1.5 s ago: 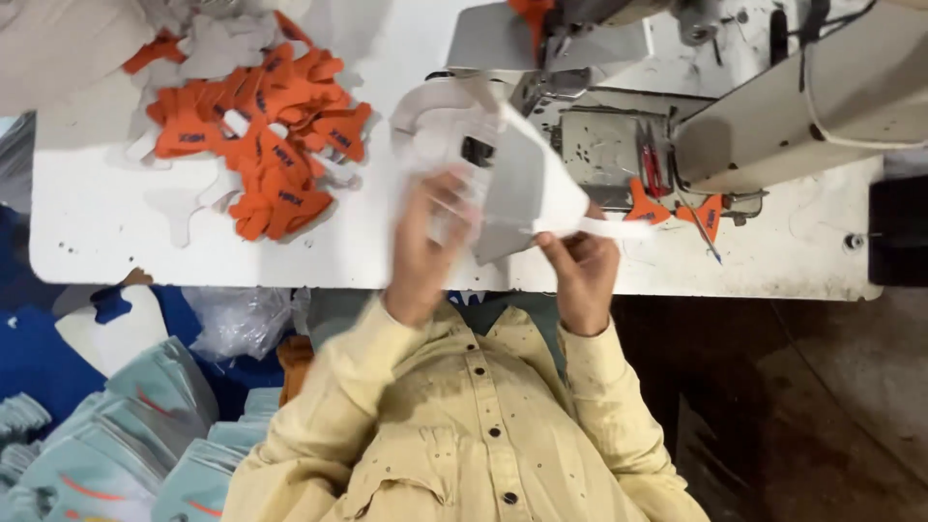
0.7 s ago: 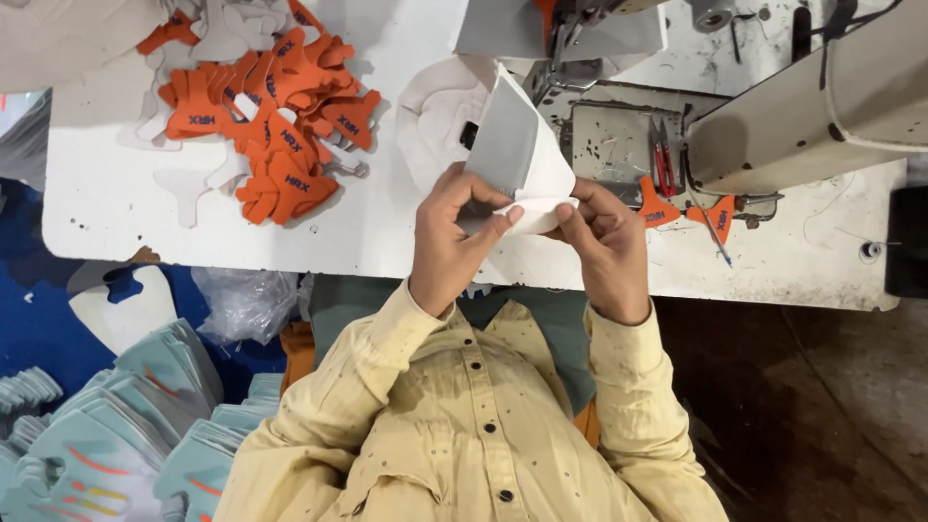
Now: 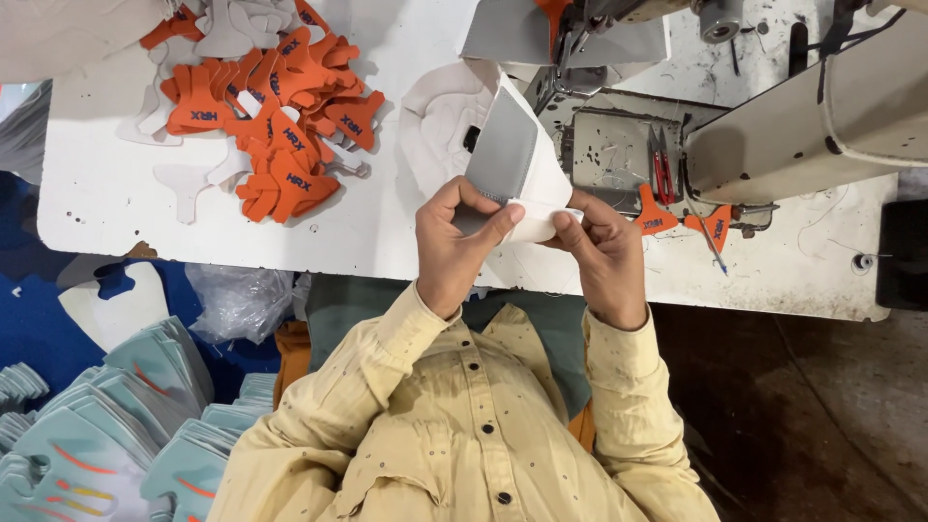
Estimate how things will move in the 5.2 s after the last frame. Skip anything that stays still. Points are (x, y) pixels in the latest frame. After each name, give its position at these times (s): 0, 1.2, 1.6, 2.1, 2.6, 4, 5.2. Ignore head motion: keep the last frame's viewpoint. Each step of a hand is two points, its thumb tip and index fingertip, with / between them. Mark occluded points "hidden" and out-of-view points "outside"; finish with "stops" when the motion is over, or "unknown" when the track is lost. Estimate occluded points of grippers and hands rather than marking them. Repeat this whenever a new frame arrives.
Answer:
grey and white shoe upper: (496, 157) (488, 160) (497, 161) (509, 147) (508, 150) (479, 188) (551, 123)
orange HRX heel patch: (299, 188) (281, 187) (422, 219) (527, 201) (524, 197) (475, 248) (547, 96)
left hand: (516, 208)/(491, 218) (296, 185)/(265, 169) (423, 216)/(412, 188) (519, 203)/(517, 181) (518, 196)/(514, 181) (488, 255)/(480, 217) (537, 132)/(524, 51)
right hand: (559, 214)/(548, 193) (538, 210)/(552, 194) (543, 205)/(554, 192) (549, 201)/(557, 185) (546, 203)/(555, 185) (552, 244)/(560, 209) (622, 140)/(559, 95)

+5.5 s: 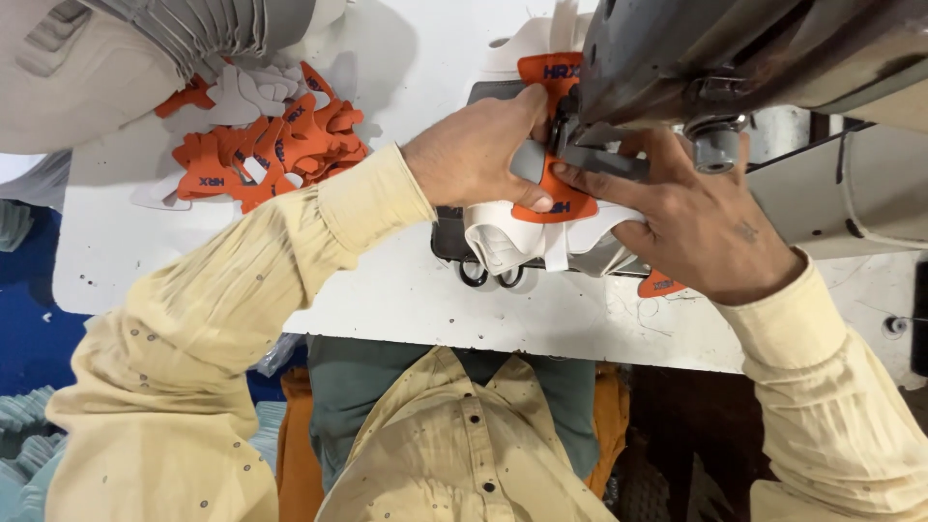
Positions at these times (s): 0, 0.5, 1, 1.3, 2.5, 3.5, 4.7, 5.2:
grey and white shoe upper: (558, 206) (566, 198) (555, 190) (558, 168) (524, 160) (540, 201) (533, 190) (533, 190)
grey and white shoe upper with orange patch: (534, 75) (549, 58) (562, 39) (576, 13) (531, 19) (461, 98) (456, 124) (433, 121)
orange HRX heel patch: (554, 197) (550, 189) (551, 174) (540, 154) (524, 132) (533, 179) (526, 153) (526, 153)
black scissors: (483, 267) (483, 267) (483, 267) (483, 267) (483, 267) (483, 267) (419, 248) (469, 262)
left hand: (548, 208)/(535, 122) (529, 192)/(540, 108) (533, 165)/(554, 94) (532, 145)/(601, 71) (505, 130)/(517, 64) (533, 206)/(494, 168) (357, 271)/(342, 257) (408, 167)/(391, 149)
right hand: (642, 221)/(578, 177) (625, 245)/(587, 201) (618, 242)/(583, 193) (576, 243)/(561, 188) (607, 186)/(577, 161) (633, 142)/(613, 114) (411, 275)/(423, 263) (467, 285)/(500, 248)

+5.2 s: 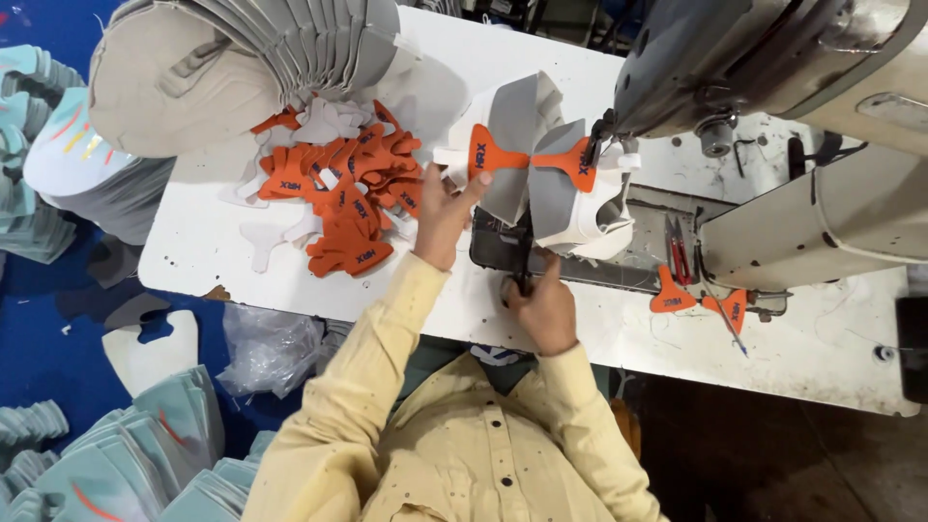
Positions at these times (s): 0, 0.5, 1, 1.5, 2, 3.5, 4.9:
grey and white shoe upper: (577, 191) (577, 191) (577, 191) (594, 186) (582, 185) (585, 197) (605, 157)
orange HRX heel patch: (574, 161) (574, 161) (574, 161) (587, 155) (584, 138) (578, 179) (599, 144)
black scissors: (522, 258) (523, 237) (511, 253) (511, 261) stops
left hand: (481, 177)/(463, 165) (488, 178)/(467, 157) (523, 163)/(525, 150) (588, 164)/(590, 162) (583, 145)/(586, 138) (554, 219)/(562, 190) (568, 182)/(574, 162)
right hand: (512, 286)/(541, 256) (501, 269)/(511, 261) (530, 295)/(529, 273) (590, 244)/(601, 214) (625, 230)/(617, 188) (627, 203)/(617, 187) (656, 184)/(651, 178)

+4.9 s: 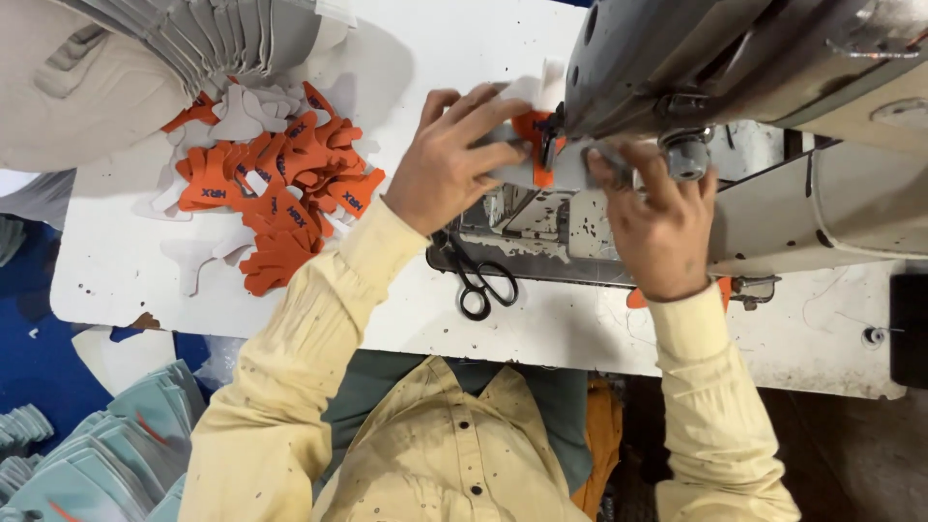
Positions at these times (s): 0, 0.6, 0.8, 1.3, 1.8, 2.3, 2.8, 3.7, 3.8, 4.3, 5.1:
grey and white shoe upper: hidden hidden (82, 138) (92, 136) (456, 259) (473, 244) (486, 241) (478, 245) (475, 245) (465, 251) (469, 250)
left hand: (510, 181)/(512, 159) (455, 182)/(447, 145) (170, 136)/(93, 131) (36, 230)/outside (337, 244)/(303, 217) (510, 284)/(492, 247) (518, 298)/(491, 239) (510, 296)/(501, 260) (508, 294)/(498, 258) (376, 274)/(353, 253) (313, 275)/(291, 251)
right hand: (611, 179)/(605, 173) (836, 291)/(900, 284) (731, 328)/(725, 321) (548, 322)/(525, 315) (539, 313)/(540, 306) (561, 307)/(549, 275) (564, 292)/(542, 280) (542, 299)/(533, 285) (542, 298)/(533, 286) (523, 293)/(525, 284) (528, 288)/(527, 283)

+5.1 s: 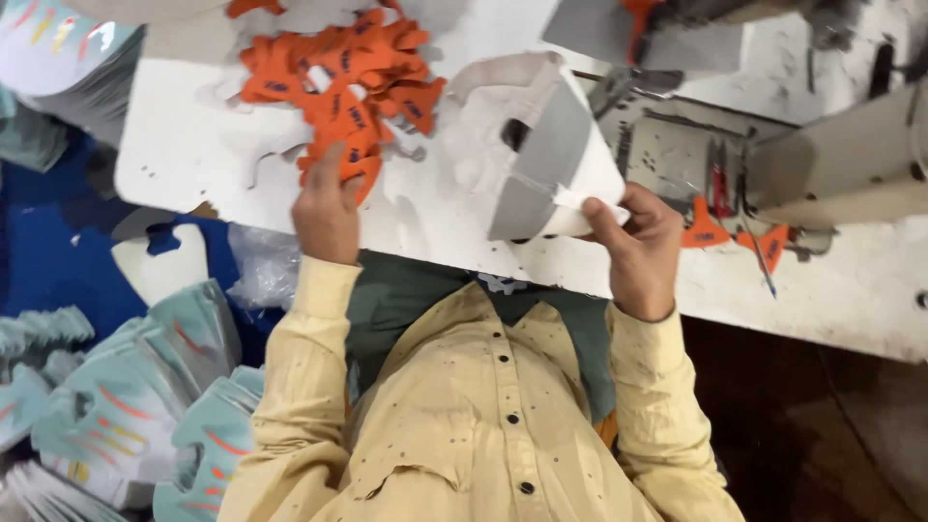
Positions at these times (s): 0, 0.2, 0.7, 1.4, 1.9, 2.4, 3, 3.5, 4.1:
grey and white shoe upper: (534, 152) (539, 152) (548, 148) (550, 133) (547, 138) (527, 157) (571, 243) (616, 191) (619, 117)
orange HRX heel patch: (358, 174) (367, 181) (446, 190) (582, 187) (575, 192) (548, 220) (549, 278) (618, 186) (617, 96)
left hand: (358, 180)/(339, 149) (352, 174)/(334, 161) (423, 185)/(408, 159) (571, 186)/(567, 172) (564, 190)/(558, 175) (542, 224)/(534, 203) (548, 288)/(548, 234) (604, 201)/(604, 135) (595, 111)/(611, 28)
right hand: (591, 200)/(589, 197) (590, 202)/(586, 201) (599, 197)/(593, 196) (600, 193)/(596, 185) (593, 203)/(593, 197) (563, 230)/(578, 214) (614, 280)/(591, 255) (664, 240)/(628, 180) (694, 139)/(630, 77)

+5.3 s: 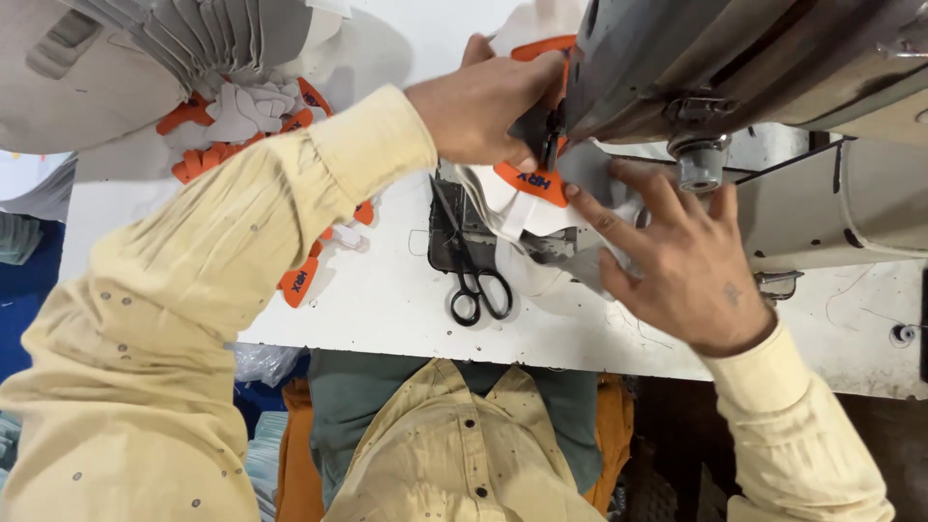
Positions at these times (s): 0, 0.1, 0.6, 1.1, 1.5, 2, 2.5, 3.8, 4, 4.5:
grey and white shoe upper: (539, 41) (544, 35) (545, 40) (547, 45) (536, 40) (539, 36) (534, 42) (420, 142) (420, 142) (424, 161)
grey and white shoe upper: (551, 196) (551, 191) (539, 174) (531, 189) (526, 186) (525, 185) (519, 181) (542, 184) (541, 183) (546, 192)
orange HRX heel patch: (547, 52) (551, 44) (553, 47) (554, 49) hidden hidden hidden hidden hidden (454, 199)
orange HRX heel patch: (535, 178) (532, 172) (529, 154) (534, 149) (528, 143) (527, 147) (518, 140) (531, 167) stops
black scissors: (464, 261) (464, 261) (464, 261) (464, 261) (464, 261) (464, 261) (464, 261) (464, 261) (464, 261) (440, 322)
left hand: (526, 169)/(554, 101) (524, 166)/(566, 93) (535, 133)/(607, 89) (519, 151)/(540, 96) (514, 149)/(526, 101) (508, 154)/(531, 103) (505, 143)/(518, 87) (534, 187)/(493, 171) (507, 211)/(476, 182) (452, 213)/(429, 187)
right hand: (604, 255)/(576, 198) (596, 259)/(567, 192) (554, 252)/(554, 184) (614, 227)/(578, 177) (607, 223)/(575, 175) (594, 239)/(569, 192) (609, 216)/(574, 171) (575, 114)/(562, 84) (638, 140)/(638, 111) (457, 307)/(475, 265)

